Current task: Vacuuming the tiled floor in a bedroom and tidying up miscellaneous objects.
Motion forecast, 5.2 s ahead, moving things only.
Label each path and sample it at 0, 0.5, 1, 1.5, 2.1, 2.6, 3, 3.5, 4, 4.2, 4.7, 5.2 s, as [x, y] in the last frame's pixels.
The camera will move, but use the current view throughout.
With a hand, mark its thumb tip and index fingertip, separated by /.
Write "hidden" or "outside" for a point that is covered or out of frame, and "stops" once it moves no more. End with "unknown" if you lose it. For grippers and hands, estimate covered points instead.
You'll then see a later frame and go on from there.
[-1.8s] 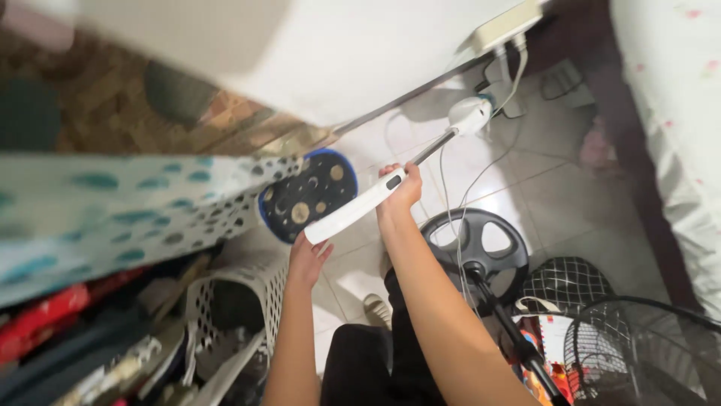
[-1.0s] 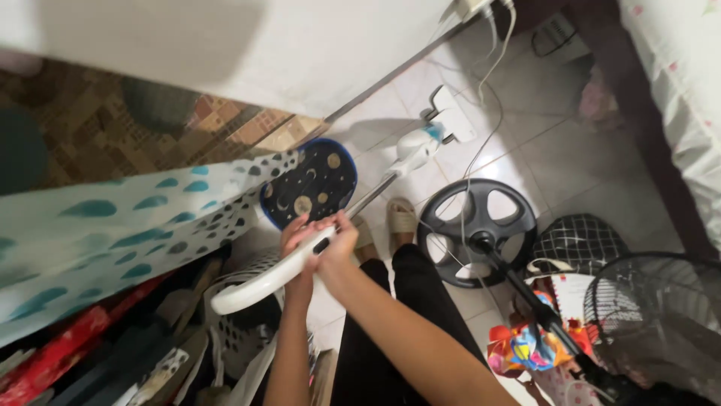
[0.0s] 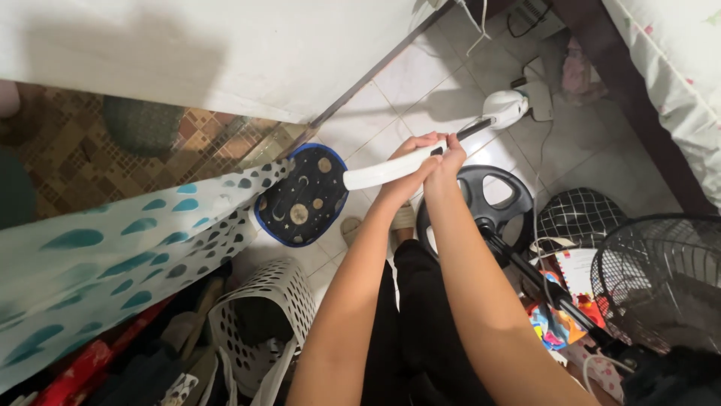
white stick vacuum cleaner: [462, 134] [375, 164] [455, 137] [437, 169] [351, 220] [415, 295] [405, 381] outside outside outside outside outside
left hand: [435, 158]/[430, 145] [330, 185]/[329, 174] [429, 146]/[428, 135] [401, 190]/[400, 182] [308, 253]/[302, 252] [417, 377]/[412, 365] outside outside outside outside outside outside
right hand: [452, 133]/[444, 139] [356, 165]/[346, 171] [446, 134]/[431, 131] [422, 174]/[408, 177] [332, 218]/[321, 231] [399, 295]/[394, 300] [385, 381]/[383, 388] outside outside outside outside outside

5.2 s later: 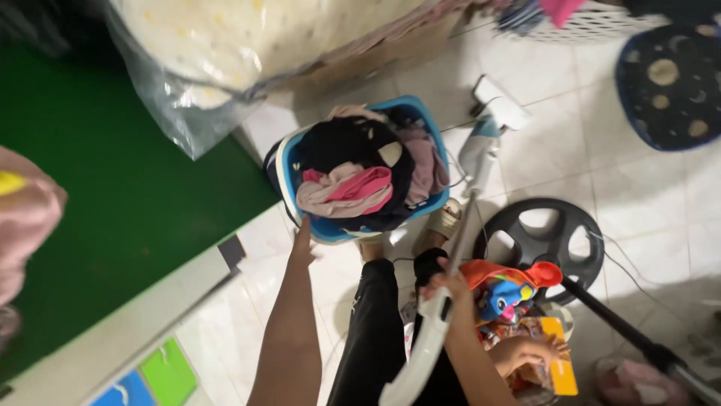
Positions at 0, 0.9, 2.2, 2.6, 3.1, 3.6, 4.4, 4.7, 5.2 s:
white stick vacuum cleaner: [462, 231] [486, 256] [319, 287] [295, 318] outside outside outside outside outside
blue laundry basket with clothes: [363, 171] [462, 106] [459, 67] stops
left hand: [309, 214]/[290, 228] [410, 185]/[383, 167] [311, 305]/[324, 305] [268, 367]/[292, 347] outside outside outside outside outside
right hand: [442, 277]/[442, 260] [468, 308]/[466, 292] [319, 309]/[308, 318] [316, 318]/[304, 321] outside outside outside outside outside

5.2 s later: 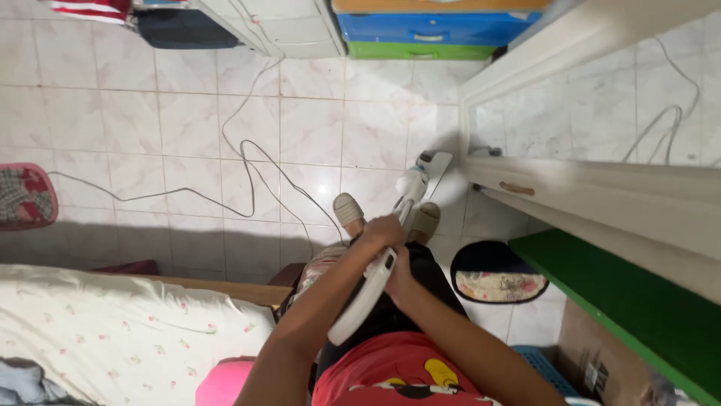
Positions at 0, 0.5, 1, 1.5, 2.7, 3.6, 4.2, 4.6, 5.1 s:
white stick vacuum cleaner: [400, 220] [397, 202] [352, 190] [301, 183] [318, 144] [271, 164] [201, 196] [153, 186] [165, 179]
left hand: [400, 234]/[392, 235] [400, 205]/[394, 217] [352, 197]/[360, 202] [313, 187]/[322, 192] [332, 146]/[340, 153] [291, 160]/[299, 161] [216, 191]/[225, 191] [186, 204]/[195, 196] [187, 185]/[207, 181]
right hand: [389, 233]/[378, 239] [390, 206]/[381, 220] [346, 197]/[334, 213] [300, 204]/[302, 212] [325, 153]/[329, 167] [286, 173]/[294, 182] [209, 200]/[214, 207] [158, 205]/[168, 189] [183, 183]/[194, 177]

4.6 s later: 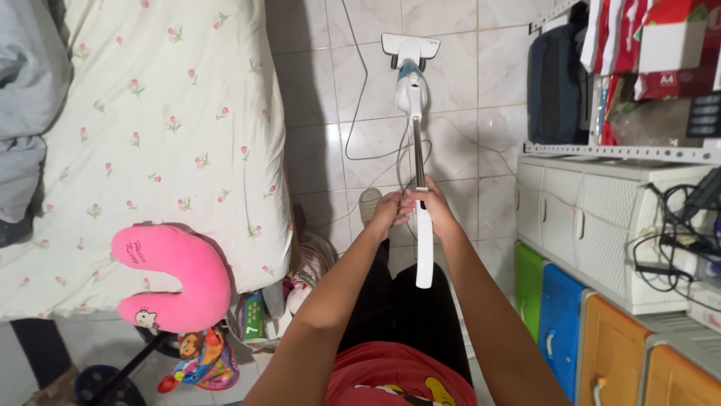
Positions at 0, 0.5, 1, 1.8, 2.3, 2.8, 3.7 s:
white stick vacuum cleaner: [419, 158] [439, 194] [469, 190] [367, 186] [363, 186] [356, 183] [364, 191]
left hand: [400, 193]/[408, 194] [425, 199]/[426, 208] [482, 191]/[483, 194] [376, 201]/[378, 197] [369, 177]/[358, 176] [358, 157]/[343, 149] [364, 161]/[343, 145]
right hand: [410, 191]/[419, 178] [447, 237]/[446, 230] [502, 245]/[488, 231] [379, 229]/[376, 217] [376, 238]/[379, 220] [371, 256]/[380, 238] [382, 262]/[389, 242]

